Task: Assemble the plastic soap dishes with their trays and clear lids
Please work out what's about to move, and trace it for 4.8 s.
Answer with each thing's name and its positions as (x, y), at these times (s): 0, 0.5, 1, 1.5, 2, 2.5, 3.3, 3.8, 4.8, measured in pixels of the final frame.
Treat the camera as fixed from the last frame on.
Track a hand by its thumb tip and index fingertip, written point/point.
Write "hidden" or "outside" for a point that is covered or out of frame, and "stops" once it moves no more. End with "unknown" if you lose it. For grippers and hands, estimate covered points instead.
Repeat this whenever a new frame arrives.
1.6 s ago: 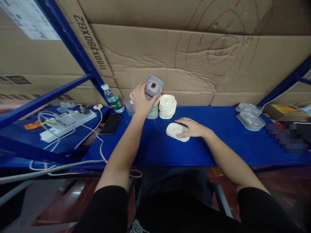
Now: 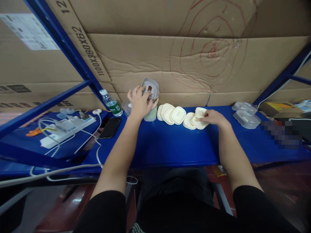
cream soap dish base: (202, 114) (185, 112) (179, 111) (180, 109) (177, 110) (176, 110) hidden hidden hidden
stack of cream soap dish bases: (181, 116) (176, 116) (172, 115) (173, 112) (172, 112) stops
clear plastic lid: (246, 118) (246, 118) (246, 118) (246, 118) (246, 118) (246, 118) (246, 118) (205, 113) (167, 123)
grey slotted soap tray: (246, 120) (246, 120) (246, 120) (246, 120) (246, 120) (246, 120) (246, 120) (205, 115) (171, 133)
left hand: (153, 101)/(153, 96) (170, 122)/(169, 117) (171, 124)/(165, 113) (169, 122)/(163, 111) (168, 119)/(165, 110) (166, 118)/(166, 110) (170, 123)/(171, 118) (169, 123)/(170, 120) (172, 132)/(172, 119)
right hand: (198, 120)/(205, 119) (186, 128)/(187, 118) (177, 130)/(177, 114) (182, 122)/(182, 113) (180, 120)/(180, 112) (180, 123)/(180, 110) (223, 106)/(233, 102) (201, 117)/(206, 107) (177, 133)/(172, 119)

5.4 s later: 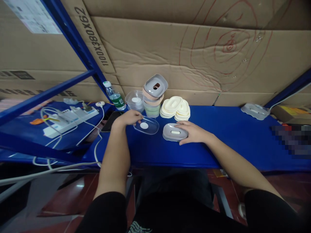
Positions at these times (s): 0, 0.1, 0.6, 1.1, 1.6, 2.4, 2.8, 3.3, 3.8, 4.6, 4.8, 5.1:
clear plastic lid: (146, 126) (142, 125) (125, 125) stops
grey slotted soap tray: (175, 132) (175, 132) (176, 126) (175, 126) (148, 116) (162, 129) (160, 126) stops
cream soap dish base: hidden hidden hidden (174, 136) (174, 133) (188, 129) stops
clear plastic lid: (255, 111) (255, 111) (255, 111) (255, 111) (255, 111) (255, 111) (255, 111) (251, 111) (243, 112) (171, 137) (166, 136) (173, 128)
grey slotted soap tray: (255, 113) (255, 113) (255, 113) (255, 113) (255, 113) (255, 113) (255, 113) (251, 112) (243, 114) (172, 139) (167, 139) (174, 131)
left hand: (146, 117)/(143, 120) (144, 118)/(138, 121) (169, 132)/(170, 116) (171, 135)/(173, 119) (147, 120)/(145, 116) (159, 118)/(151, 125) unknown
right hand: (179, 146)/(173, 127) (179, 145)/(173, 127) (179, 136)/(175, 122) (177, 131)/(175, 122) (178, 144)/(173, 129) (193, 136)/(187, 128) (220, 106)/(226, 100) (246, 113)/(259, 108) (241, 115)/(252, 111) (181, 148)/(173, 128) (175, 149)/(166, 130) (179, 142)/(176, 121)

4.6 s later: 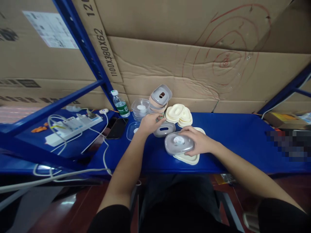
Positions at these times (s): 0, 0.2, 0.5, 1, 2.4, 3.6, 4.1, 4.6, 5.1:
grey slotted soap tray: (161, 95) (161, 95) (161, 95) (161, 95) (161, 95) (161, 95) (161, 95) (170, 102) (174, 115)
stack of pastel soap trays: (157, 107) (157, 107) (157, 107) (157, 107) (157, 107) (157, 107) (157, 107) (161, 111) (165, 114)
clear plastic lid: (179, 142) (173, 141) (180, 133) (203, 111) (193, 119) (192, 120) (190, 121) (188, 122) (187, 123)
grey slotted soap tray: (179, 144) (173, 144) (180, 136) (201, 114) (187, 122) (164, 135) stops
cream soap dish base: (188, 157) (188, 157) (188, 157) (185, 155) (188, 137) stops
left hand: (165, 119)/(163, 118) (166, 119)/(164, 119) (169, 120)/(167, 118) (183, 150)/(184, 136) (178, 122)/(172, 113) (167, 122)/(161, 119) (158, 116)/(153, 117) (154, 112)/(146, 113) (163, 115)/(158, 111)
right hand: (186, 153)/(178, 133) (180, 154)/(172, 135) (184, 147)/(181, 127) (205, 115)/(204, 110) (191, 130)/(192, 115) (187, 131)/(192, 114) (186, 133)/(190, 116) (185, 134)/(189, 117) (184, 134)/(187, 115)

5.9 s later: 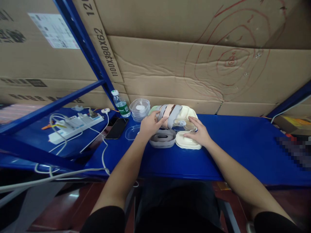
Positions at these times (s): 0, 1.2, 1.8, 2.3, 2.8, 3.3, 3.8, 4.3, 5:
grey slotted soap tray: (174, 116) (163, 100) (159, 95) stops
stack of pastel soap trays: (163, 115) (157, 112) stops
clear plastic lid: (184, 125) (178, 110) (172, 103) (160, 109) (151, 121) (136, 129) stops
grey slotted soap tray: (163, 137) (163, 137) (163, 137) (163, 137) (163, 137) (163, 137) (163, 137) (167, 133) (167, 127)
cream soap dish base: (189, 140) (189, 140) (189, 140) (189, 140) (189, 140) (189, 140) (189, 140) (187, 139) (186, 146)
left hand: (165, 117)/(160, 113) (155, 109)/(149, 106) (155, 110)/(146, 104) (138, 101)/(137, 102) (156, 127)/(156, 115) (132, 120)/(130, 123) (143, 116)/(138, 119) (166, 143)/(172, 130) (170, 136)/(172, 125)
right hand: (183, 136)/(186, 118) (174, 117)/(179, 101) (170, 109)/(176, 94) (165, 119)/(171, 99) (156, 125)/(159, 113) (189, 120)/(189, 118) (195, 128)/(196, 122) (190, 152)/(184, 132) (192, 158)/(181, 137)

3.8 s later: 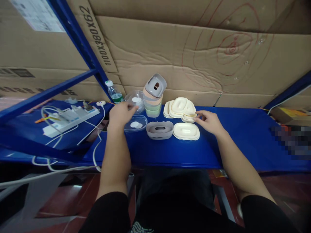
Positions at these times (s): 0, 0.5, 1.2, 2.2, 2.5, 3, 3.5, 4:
cream soap dish base: (186, 133) (186, 133) (186, 133) (186, 126) (189, 126) (192, 126) stops
grey slotted soap tray: (160, 129) (165, 125) (165, 119) (163, 119) (163, 119) (171, 119) (171, 133) (172, 144)
cream soap dish base: (186, 131) (185, 130) (183, 136) (170, 143) stops
left hand: (140, 108)/(135, 111) (164, 135)/(170, 122) (168, 128)/(170, 117) (165, 127)/(160, 124) (163, 125)/(159, 124) (171, 128)/(167, 127) (172, 126)/(172, 126) (172, 135)/(171, 138)
right hand: (193, 119)/(194, 114) (187, 143)/(182, 124) (189, 148)/(179, 129) (177, 140)/(175, 136) (182, 133)/(182, 129) (180, 129)/(181, 114) (180, 130)/(180, 124) (181, 136)/(188, 142)

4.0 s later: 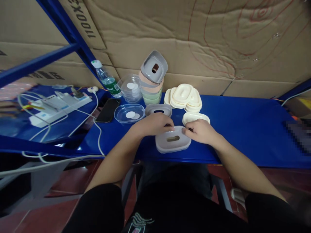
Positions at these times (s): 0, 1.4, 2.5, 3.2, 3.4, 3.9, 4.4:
clear plastic lid: (129, 113) (140, 111) (180, 124) (173, 136) (175, 137) (190, 142) (255, 124)
grey slotted soap tray: (173, 138) (173, 137) (173, 137) (173, 137) (174, 139) (189, 144) (253, 126)
left hand: (173, 129)/(172, 131) (142, 118)/(139, 119) (171, 119)/(166, 119) (166, 134)/(163, 128) (167, 135)/(164, 130) (178, 130)/(177, 124) (180, 125)/(179, 121)
right hand: (183, 129)/(191, 136) (183, 128)/(191, 131) (178, 140)/(185, 105) (181, 146)/(168, 129) (178, 151)/(169, 130) (194, 152)/(184, 132) (250, 133)/(256, 122)

